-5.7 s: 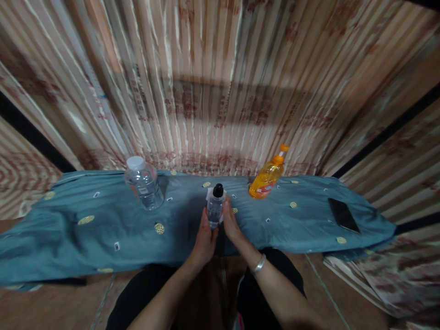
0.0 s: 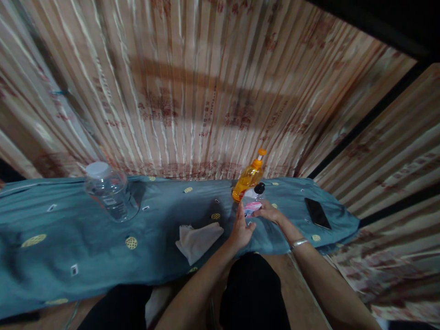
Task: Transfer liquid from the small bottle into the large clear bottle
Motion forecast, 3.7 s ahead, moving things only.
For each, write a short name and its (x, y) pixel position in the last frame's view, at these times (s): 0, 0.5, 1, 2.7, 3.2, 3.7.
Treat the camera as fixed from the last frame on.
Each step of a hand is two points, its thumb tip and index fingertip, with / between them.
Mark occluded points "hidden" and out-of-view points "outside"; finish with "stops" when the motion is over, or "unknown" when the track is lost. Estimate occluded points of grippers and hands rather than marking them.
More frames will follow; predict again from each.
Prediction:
large clear bottle with white cap: (111, 193) (111, 193) (111, 193) (129, 202) (138, 209) (149, 219)
white tissue: (198, 241) (198, 241) (198, 241) (198, 233) (182, 205) hidden
left hand: (256, 217)/(250, 206) (259, 219)/(253, 208) (246, 225)/(239, 213) (137, 203)/(132, 199) unknown

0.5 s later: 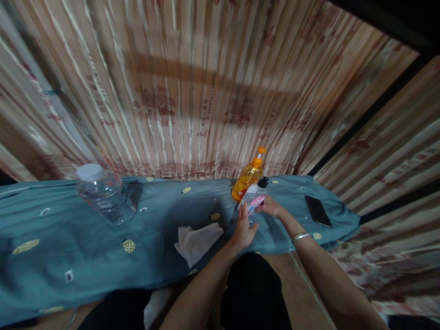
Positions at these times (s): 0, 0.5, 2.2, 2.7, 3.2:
large clear bottle with white cap: (107, 196) (107, 196) (126, 204) (135, 212) (147, 222)
white tissue: (197, 243) (197, 243) (197, 234) (180, 207) hidden
left hand: (259, 219)/(253, 208) (246, 225)/(239, 213) (133, 205)/(128, 201) unknown

